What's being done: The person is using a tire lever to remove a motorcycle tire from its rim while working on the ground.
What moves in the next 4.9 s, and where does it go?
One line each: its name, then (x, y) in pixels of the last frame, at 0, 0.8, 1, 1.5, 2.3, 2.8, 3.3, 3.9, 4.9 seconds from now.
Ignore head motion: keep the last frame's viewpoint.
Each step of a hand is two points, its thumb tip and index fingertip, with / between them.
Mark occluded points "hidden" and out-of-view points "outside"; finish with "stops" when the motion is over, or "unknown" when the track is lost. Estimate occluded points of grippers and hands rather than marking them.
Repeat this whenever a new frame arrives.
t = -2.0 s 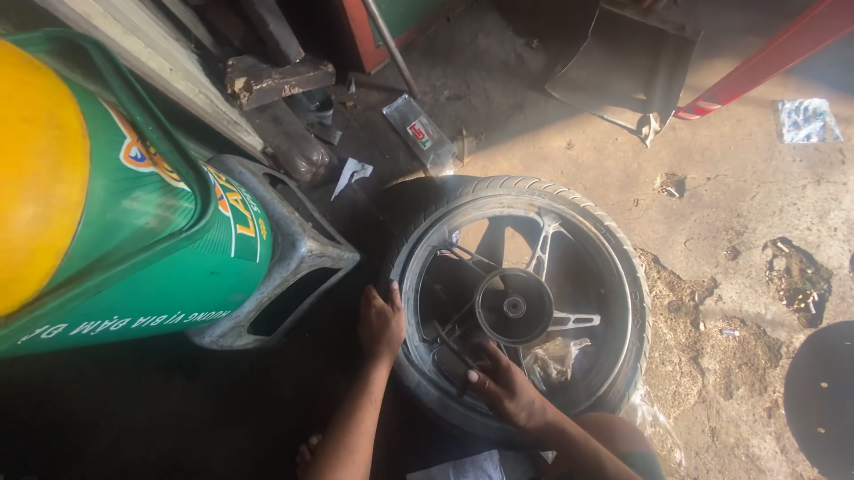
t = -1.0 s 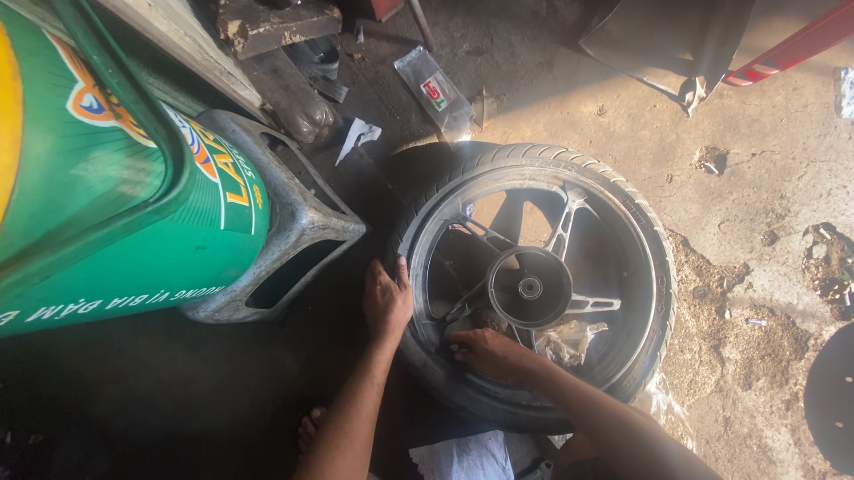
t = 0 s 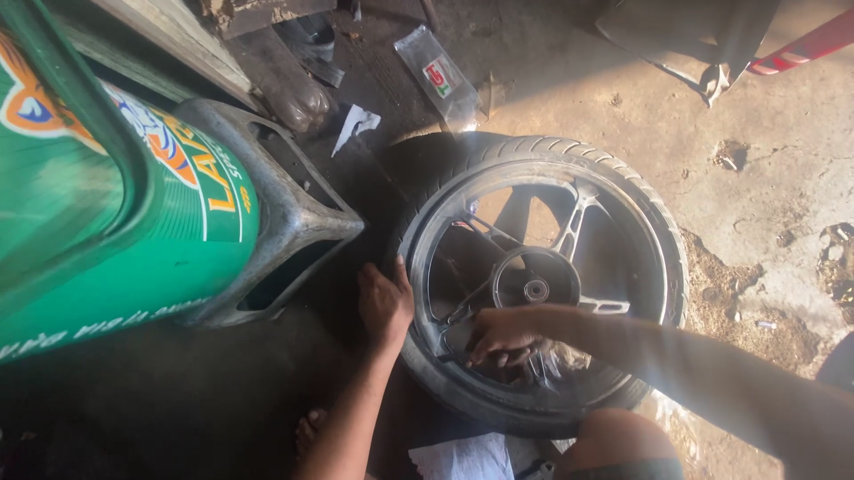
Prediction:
metal tire lever: (460, 355) (422, 387) (432, 390) (681, 245) (678, 315) (674, 308) (440, 310) (431, 311) (412, 351)
left hand: (399, 261)/(376, 269) (396, 261)/(378, 268) (398, 259)/(379, 265) (409, 281)/(380, 282) (412, 233)/(385, 236) (411, 221)/(391, 244) (407, 222)/(385, 243) (409, 222)/(386, 242) (413, 231)/(389, 250)
right hand: (478, 370)/(480, 376) (420, 420)/(428, 416) (447, 416)/(453, 412) (659, 247)/(667, 223) (654, 321)/(680, 331) (656, 323)/(659, 308) (450, 326)/(438, 306) (429, 323)/(423, 308) (402, 362)/(401, 371)

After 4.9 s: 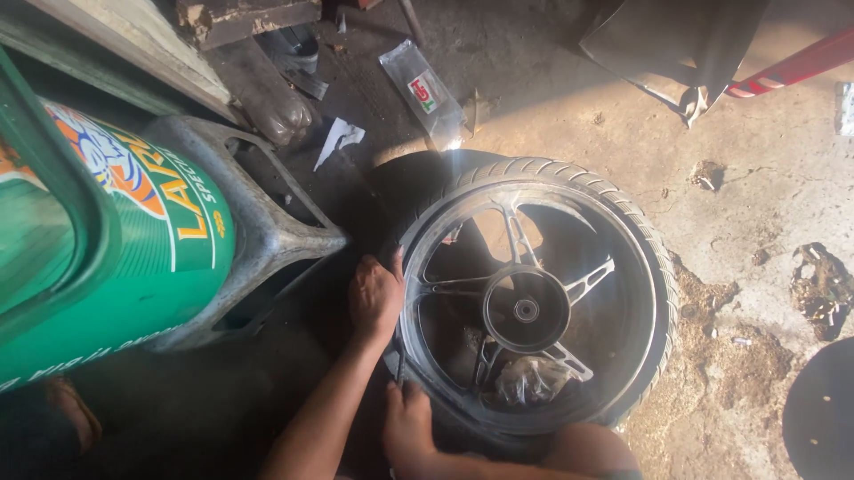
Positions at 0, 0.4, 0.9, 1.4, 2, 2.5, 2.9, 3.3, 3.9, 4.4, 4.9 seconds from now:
metal tire lever: (400, 372) (389, 370) (446, 374) (674, 312) (668, 334) (690, 316) (492, 324) (443, 367) (437, 365) (453, 364) (427, 400)
left hand: (400, 251)/(376, 269) (398, 249)/(373, 267) (397, 249)/(376, 256) (406, 191)/(397, 224) (452, 174)/(440, 204) (410, 255)/(382, 239) (381, 271)/(371, 278) (382, 269)/(371, 276) (386, 268)/(374, 280) (388, 270)/(371, 278) (392, 273)/(374, 286)
right hand: (390, 384)/(388, 393) (369, 383)/(368, 390) (449, 383)/(447, 385) (670, 329)/(684, 339) (662, 344)/(661, 356) (679, 332)/(680, 335) (518, 347)/(512, 326) (442, 370)/(437, 359) (433, 366)/(430, 358) (475, 374)/(474, 378) (417, 421)/(421, 426)

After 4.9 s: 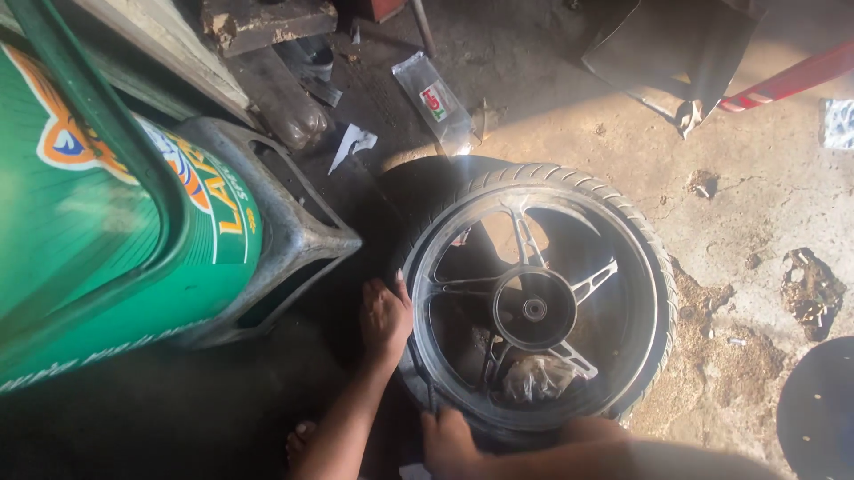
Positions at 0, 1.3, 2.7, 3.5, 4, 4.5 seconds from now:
motorcycle wheel with black tire: (534, 308) (532, 305) (531, 306) (525, 304) (531, 302) (521, 291)
metal tire lever: (432, 401) (479, 393) (471, 417) (445, 431) hidden hidden
left hand: (401, 277)/(383, 289) (397, 271)/(381, 282) (399, 276)/(384, 288) (400, 275)/(383, 283) (508, 382)/(485, 373) (472, 366)/(470, 363)
right hand: (423, 422)/(426, 427) (483, 399)/(487, 391) (456, 417)/(466, 415) (450, 440)/(458, 437) outside (491, 409)/(493, 383)

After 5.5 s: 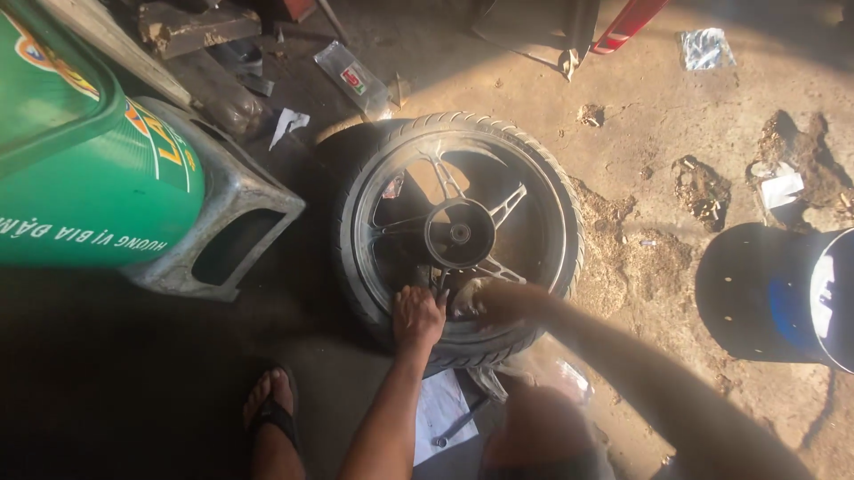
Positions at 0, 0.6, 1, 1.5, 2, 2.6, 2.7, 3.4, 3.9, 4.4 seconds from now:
motorcycle wheel with black tire: (459, 240) (459, 241) (463, 236) (456, 241) (489, 252) (477, 238) (464, 237) (432, 231) (486, 248) (490, 243)
left hand: (445, 294)/(427, 301) (445, 328)/(425, 317) (444, 321)/(426, 318) (391, 309)/(375, 324) (414, 312)/(419, 306) (418, 303)/(419, 298) (398, 296)/(389, 301) (403, 312)/(354, 326) (404, 281)/(357, 261) (406, 279)/(355, 256)
right hand: (479, 340)/(476, 317) (459, 339)/(471, 320) (460, 338)/(471, 325) (513, 345)/(507, 353) (514, 361)/(516, 340) (522, 329)/(504, 323) (509, 325)/(488, 320) (500, 280)/(501, 271) (514, 329)/(517, 323) (499, 326)/(508, 317)

